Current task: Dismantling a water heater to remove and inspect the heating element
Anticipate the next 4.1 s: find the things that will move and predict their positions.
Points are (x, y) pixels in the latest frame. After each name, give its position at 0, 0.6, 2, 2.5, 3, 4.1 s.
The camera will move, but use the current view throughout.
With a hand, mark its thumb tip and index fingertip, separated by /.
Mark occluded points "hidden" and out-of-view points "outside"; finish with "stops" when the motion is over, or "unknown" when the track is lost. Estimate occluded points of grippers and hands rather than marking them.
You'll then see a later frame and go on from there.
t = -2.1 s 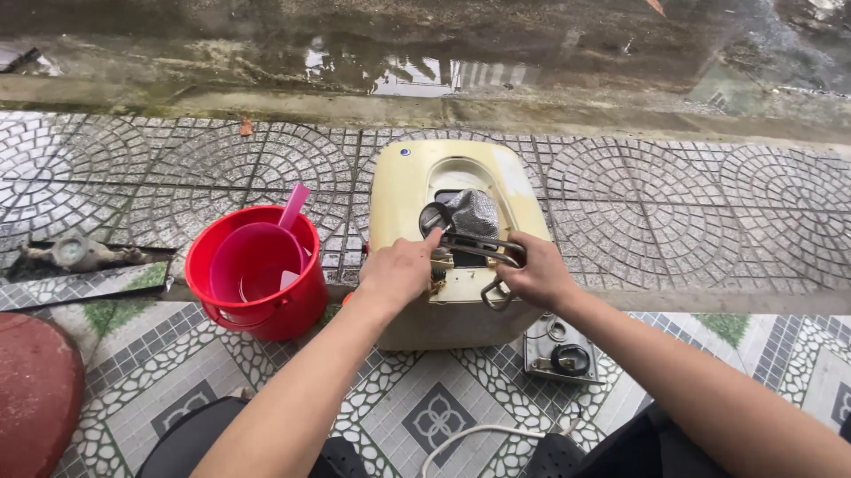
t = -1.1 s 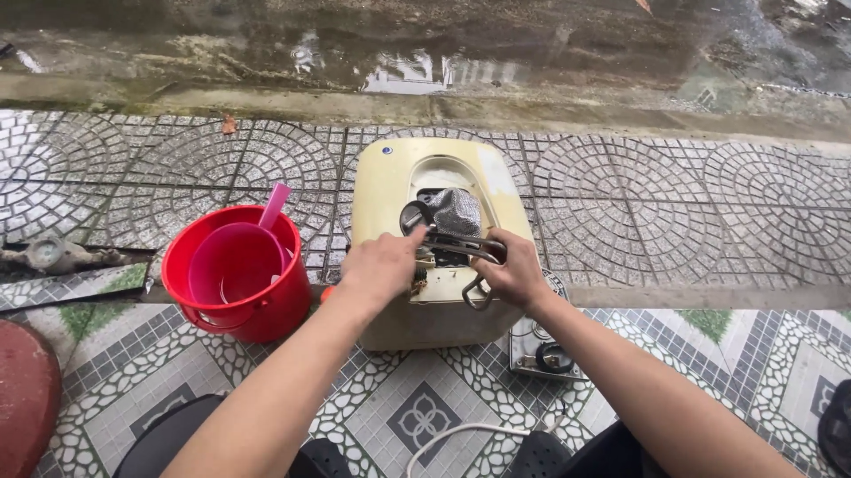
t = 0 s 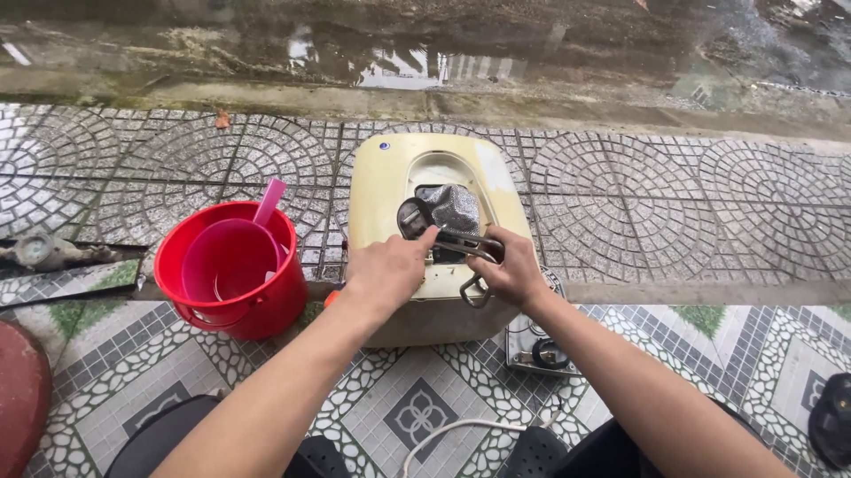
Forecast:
blue and orange screwdriver: (331, 299) (312, 298) (374, 304) (436, 254) (407, 249) (373, 316)
left hand: (416, 249)/(425, 242) (390, 245)/(408, 239) (414, 257)/(410, 273) (436, 266)/(422, 284) (405, 260)/(391, 267) (410, 261)/(401, 279)

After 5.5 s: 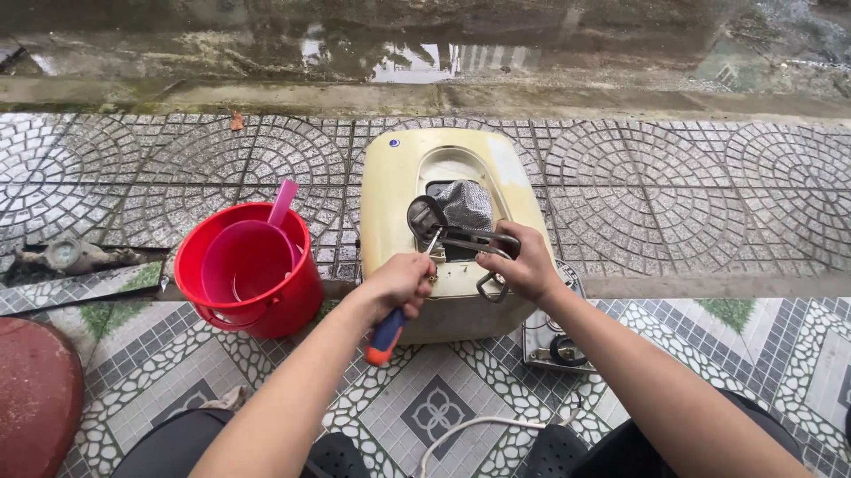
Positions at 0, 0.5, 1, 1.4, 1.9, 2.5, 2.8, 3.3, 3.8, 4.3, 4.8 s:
blue and orange screwdriver: (399, 308) (429, 250) (432, 252) (428, 246) (435, 247) (435, 243) (447, 250) (416, 242) (453, 242) (390, 295) (413, 299)
left hand: (421, 258)/(432, 271) (421, 264)/(414, 272) (417, 275)/(415, 278) (425, 258)/(416, 261) (428, 261)/(418, 272) (431, 257)/(424, 269) (442, 263)/(431, 274) (410, 261)/(400, 266) (449, 255)/(441, 268) (424, 254)/(423, 273) (436, 246)/(445, 263)

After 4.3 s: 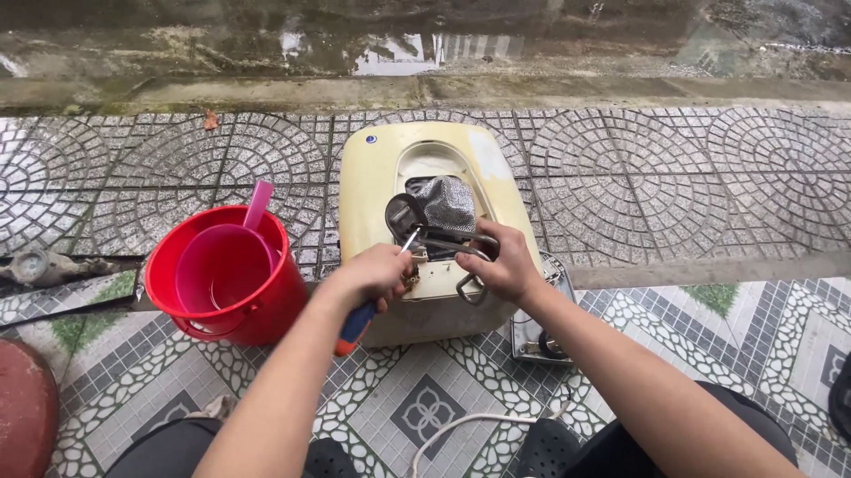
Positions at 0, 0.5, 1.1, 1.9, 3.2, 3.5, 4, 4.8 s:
blue and orange screwdriver: (372, 299) (396, 303) (420, 249) (414, 294) (419, 304) (426, 309) (428, 310) (432, 301)
left hand: (406, 255)/(406, 275) (417, 247)/(427, 264) (416, 268)/(411, 271) (426, 269)/(417, 275) (431, 290)/(420, 281) (437, 285)/(444, 279) (435, 284)/(444, 274) (442, 290)/(439, 281)

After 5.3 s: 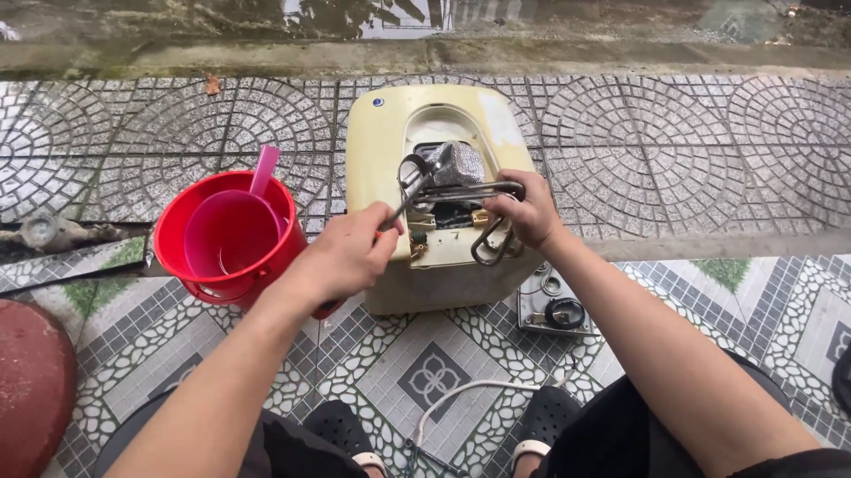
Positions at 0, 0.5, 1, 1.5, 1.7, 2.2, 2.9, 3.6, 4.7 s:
blue and orange screwdriver: (383, 230) (427, 210) (386, 236) (405, 257) (393, 260) (422, 218) (416, 213) (423, 230) (429, 283)
left hand: (400, 233)/(393, 236) (420, 226)/(410, 235) (402, 225)/(397, 229) (418, 237)/(415, 245) (424, 232)/(429, 250) (410, 236)/(408, 240) (401, 240)/(397, 238) (420, 248)/(418, 246) (451, 236)/(468, 250)
right hand: (479, 205)/(493, 208) (475, 201)/(488, 204) (468, 204)/(484, 205) (467, 205)/(482, 206) (462, 205)/(481, 207) (453, 210)/(477, 211) (455, 210)/(479, 212) (460, 227)/(485, 219) (473, 210)/(488, 212)

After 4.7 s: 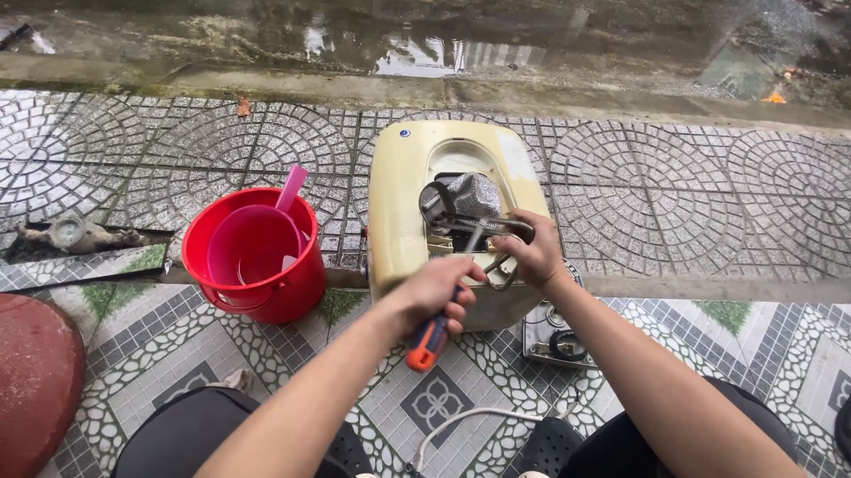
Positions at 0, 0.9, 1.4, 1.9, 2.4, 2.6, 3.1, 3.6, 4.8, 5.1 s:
blue and orange screwdriver: (444, 305) (419, 256) (452, 227) (445, 228) (407, 289) (420, 292) (421, 315) (431, 250) (455, 218) (460, 212)
left hand: (467, 261)/(483, 276) (437, 248)/(458, 215) (428, 248)/(450, 227) (430, 244)/(438, 230) (437, 242)/(434, 245) (439, 240)/(449, 249) (474, 238)/(490, 251) (447, 239)/(470, 209) (417, 249)/(443, 220) (424, 246)/(449, 217)

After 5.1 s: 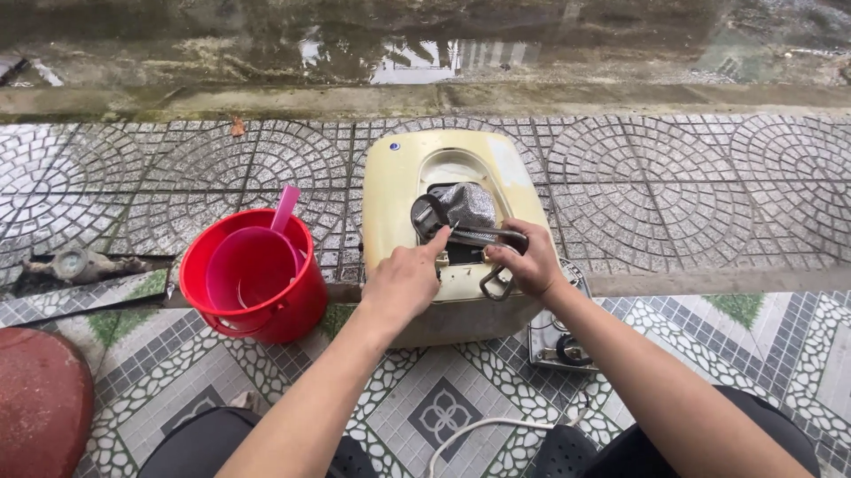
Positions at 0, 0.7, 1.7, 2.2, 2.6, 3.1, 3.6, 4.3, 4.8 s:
metal heating element: (476, 236) (463, 241) (506, 201) (625, 153) (682, 142) (705, 142) (651, 150) (471, 173) (455, 184)
blue and orange screwdriver: (452, 228) (353, 317) (349, 210) (417, 290) (473, 237) (486, 238) (486, 238) (486, 238) hidden
silver mesh scouring cloth: (469, 206) (469, 206) (469, 206) (469, 206) (469, 206) (459, 202) (478, 225) (472, 185) (439, 207)
left hand: (418, 265)/(442, 234) (412, 264)/(423, 250) (361, 198)/(365, 173) (432, 271)/(429, 235) (485, 237)/(467, 192) (436, 227)/(450, 215) (456, 247)/(459, 238) (448, 148)/(448, 160) (416, 187)/(421, 190)
right hand: (476, 249)/(492, 251) (465, 269)/(483, 233) (532, 189)/(536, 189) (679, 146)/(655, 152) (744, 131)/(718, 142) (766, 134)/(745, 148) (693, 132)/(692, 156) (476, 202)/(480, 208) (465, 212)/(459, 217)

